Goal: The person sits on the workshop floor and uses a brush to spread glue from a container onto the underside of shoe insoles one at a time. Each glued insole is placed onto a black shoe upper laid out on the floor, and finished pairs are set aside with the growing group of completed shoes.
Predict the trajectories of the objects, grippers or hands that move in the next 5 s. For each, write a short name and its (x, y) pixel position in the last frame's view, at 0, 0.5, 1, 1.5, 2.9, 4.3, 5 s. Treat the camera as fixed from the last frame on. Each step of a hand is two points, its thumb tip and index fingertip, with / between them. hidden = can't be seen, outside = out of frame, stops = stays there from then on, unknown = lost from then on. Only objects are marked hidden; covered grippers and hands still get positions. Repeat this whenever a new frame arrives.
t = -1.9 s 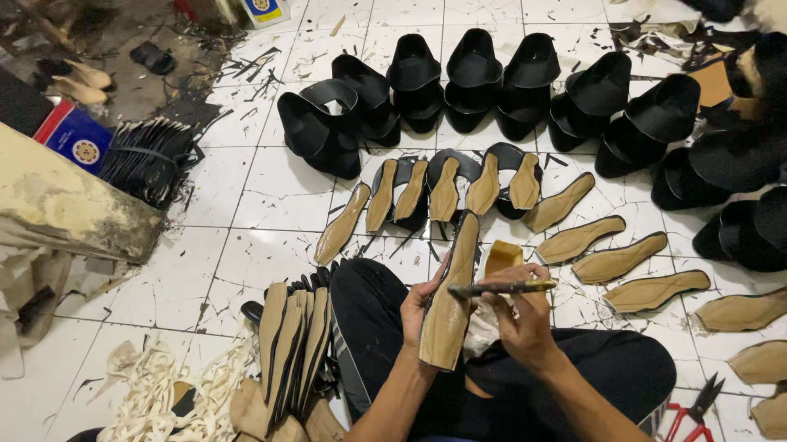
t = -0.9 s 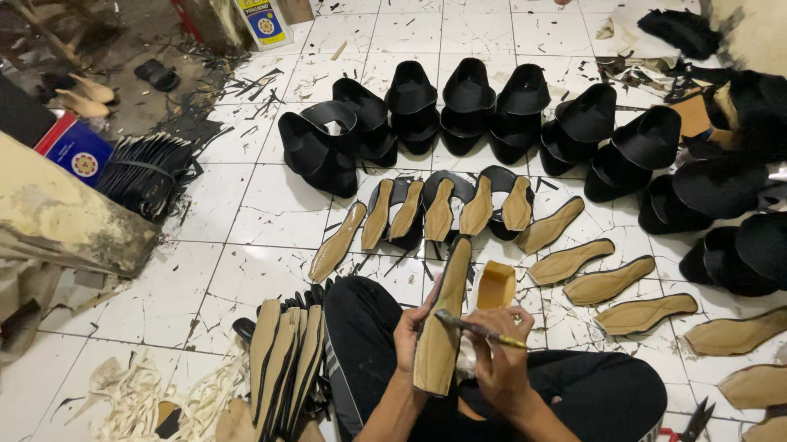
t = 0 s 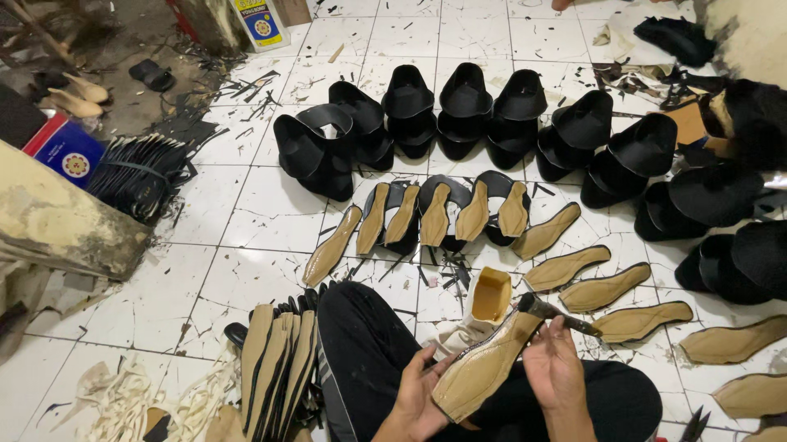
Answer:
glue brush with dark handle and yellow tip: (559, 317) (541, 318) (590, 364) (581, 358) (565, 335) (501, 306) (542, 282)
tan insole with black edge: (487, 362) (353, 269) (289, 241) (296, 239) (304, 248) stops
tan insole with black edge: (255, 356) (255, 356) hidden hidden (278, 343) (413, 348) (453, 361)
left hand: (434, 350)/(473, 354) (322, 318)/(326, 295) (269, 263)/(268, 260) (270, 260)/(247, 263) (277, 343)/(273, 323) (389, 319)/(416, 303) (438, 328)/(462, 303)
right hand: (558, 316)/(555, 308) (541, 320)/(531, 311) (587, 361)/(572, 356) (575, 354)/(563, 349) (566, 335)/(559, 338) (494, 319)/(502, 313) (515, 285)/(516, 278)

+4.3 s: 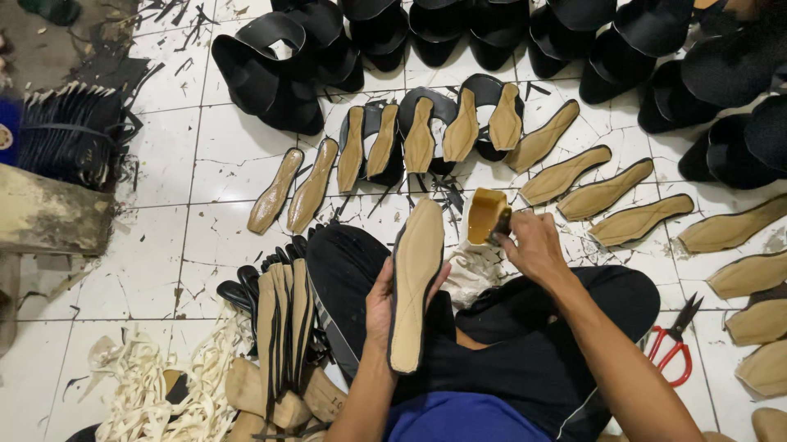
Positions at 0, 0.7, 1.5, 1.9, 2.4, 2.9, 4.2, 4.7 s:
glue brush with dark handle and yellow tip: (503, 225) (552, 199) (479, 328) (469, 354) (493, 352) (533, 210) (508, 229) (461, 311)
tan insole with black edge: (416, 284) (458, 293) (439, 255) (435, 251) (434, 245) (405, 242) (440, 285) (436, 266)
left hand: (386, 259)/(413, 238) (440, 265)/(463, 233) (430, 242)/(436, 205) (429, 235)/(433, 206) (415, 227)/(433, 209) (373, 241)/(399, 217) (417, 278)/(450, 239) (415, 251)/(434, 215)
right hand: (496, 239)/(504, 231) (522, 206)/(522, 197) (467, 336)/(465, 324) (458, 348)/(450, 329) (458, 343)/(456, 329) (517, 218)/(519, 210) (488, 242)/(484, 232) (449, 323)/(444, 310)

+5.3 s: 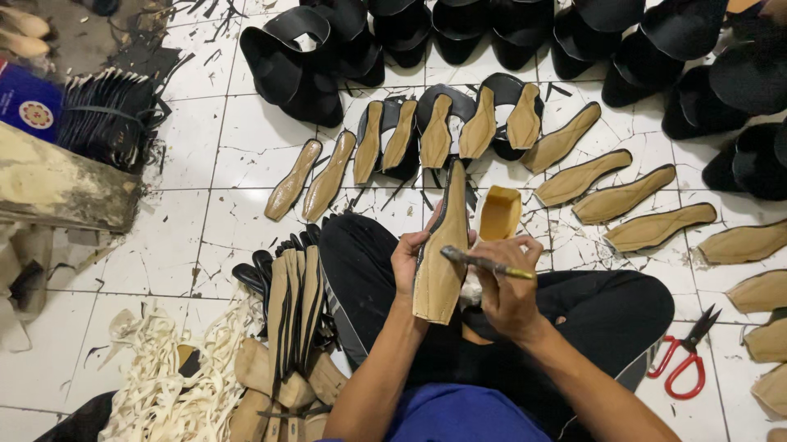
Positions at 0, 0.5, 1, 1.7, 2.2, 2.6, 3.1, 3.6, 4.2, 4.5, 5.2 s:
glue brush with dark handle and yellow tip: (488, 264) (502, 291) (573, 227) (597, 251) (594, 242) (592, 244) (590, 260) (582, 237) (500, 218) (513, 217) (553, 199)
tan insole with black edge: (443, 248) (423, 229) (504, 253) (254, 170) (256, 165) (263, 175) stops
tan insole with black edge: (277, 312) (277, 312) (277, 312) (277, 312) (277, 312) (277, 312) (281, 304) (394, 324) (414, 296) (428, 293) (469, 284)
left hand: (421, 237)/(444, 201) (402, 219)/(413, 187) (448, 259)/(478, 258) (237, 196)/(233, 195) (220, 183)/(204, 197) (254, 281)/(245, 277) (295, 304)/(269, 306) (384, 298)/(393, 279) (385, 267)/(421, 251) (404, 255)/(438, 238) (451, 251)/(475, 224)
right hand: (472, 262)/(470, 254) (485, 295)/(485, 283) (569, 230)/(559, 221) (592, 249)/(581, 243) (588, 241)/(575, 240) (587, 240)/(579, 239) (583, 261)/(576, 260) (580, 242)/(575, 242) (497, 226)/(498, 221) (509, 234)/(512, 227) (530, 207)/(527, 199)

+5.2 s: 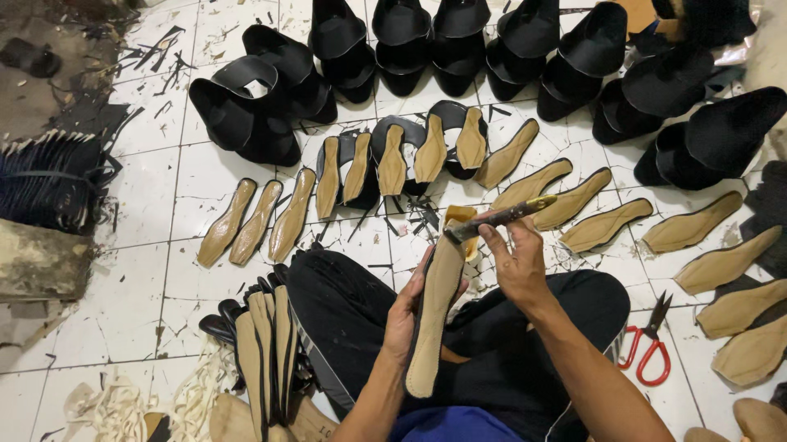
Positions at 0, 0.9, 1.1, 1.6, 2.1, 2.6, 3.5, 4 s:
glue brush with dark handle and yellow tip: (500, 217) (472, 308) (454, 326) (461, 232) (488, 232) (471, 226) (463, 253) (434, 332)
tan insole with black edge: (437, 307) (404, 262) (396, 252) (351, 270) (396, 280) (420, 280) (420, 267) (398, 258)
left hand: (415, 277)/(435, 248) (381, 243)/(398, 225) (371, 238)/(390, 218) (312, 282)/(338, 239) (368, 287)/(389, 241) (389, 277)/(421, 239) (394, 263)/(416, 228) (374, 253)/(389, 222)
right hand: (481, 226)/(478, 220) (449, 304)/(439, 299) (440, 329)/(435, 324) (461, 239)/(465, 235) (478, 244)/(490, 243) (453, 239)/(448, 231) (446, 256)/(444, 246) (434, 347)/(428, 336)

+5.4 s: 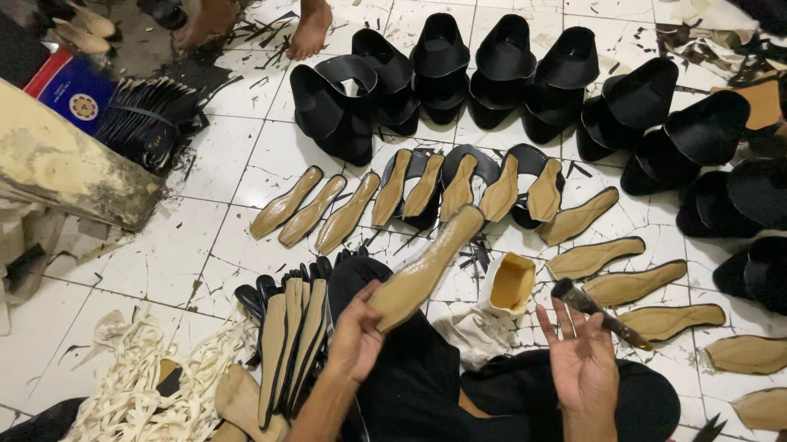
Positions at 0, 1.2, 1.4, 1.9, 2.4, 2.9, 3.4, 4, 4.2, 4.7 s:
glue brush with dark handle and yellow tip: (600, 314) (575, 343) (582, 348) (600, 338) (594, 333) (515, 294) (535, 306) (544, 296) (510, 329) (464, 415)
tan insole with black edge: (424, 270) (313, 76) stops
tan insole with black edge: (272, 350) (272, 350) (272, 350) (272, 350) (283, 352) (372, 358) (413, 356) (462, 361) (461, 344) (435, 310)
left hand: (375, 312)/(379, 284) (287, 92)/(295, 99) (285, 169)/(287, 160) (258, 323)/(252, 315) (282, 339)/(264, 322) (345, 325)/(381, 299) (388, 318)/(424, 305) (447, 323)/(475, 298) (430, 298)/(470, 284) (424, 293)/(430, 256)
right hand: (602, 321)/(590, 315) (572, 336)/(558, 332) (582, 333)/(566, 326) (602, 338)/(595, 334) (592, 334)/(585, 335) (510, 299)/(513, 293) (525, 313)/(532, 308) (520, 304)/(518, 294) (489, 339)/(486, 327) (455, 409)/(449, 393)

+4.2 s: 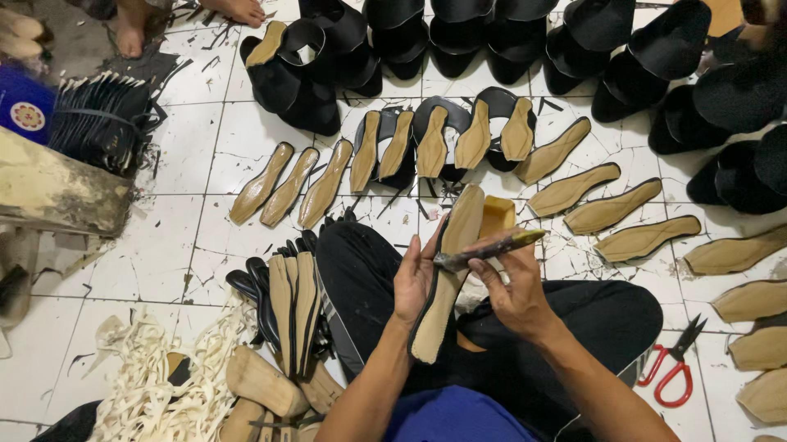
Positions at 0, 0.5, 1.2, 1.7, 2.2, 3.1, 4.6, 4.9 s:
glue brush with dark handle and yellow tip: (491, 249) (458, 333) (486, 332) (548, 220) (494, 230) (512, 222) (526, 211) (530, 223)
tan insole with black edge: (448, 273) (424, 249) (425, 239) (412, 230) (385, 275) (443, 274) (445, 269) (446, 265)
left hand: (414, 237)/(451, 219) (409, 236)/(410, 202) (407, 226)/(415, 201) (369, 237)/(403, 209) (356, 261)/(393, 237) (417, 255)/(453, 229) (421, 257)/(450, 223) (416, 252)/(450, 228)
right hand: (473, 262)/(469, 252) (449, 331)/(441, 316) (454, 319)/(449, 308) (529, 227)/(528, 222) (493, 236)/(497, 231) (492, 231)/(486, 224) (508, 214)/(508, 206) (513, 228)/(510, 217)

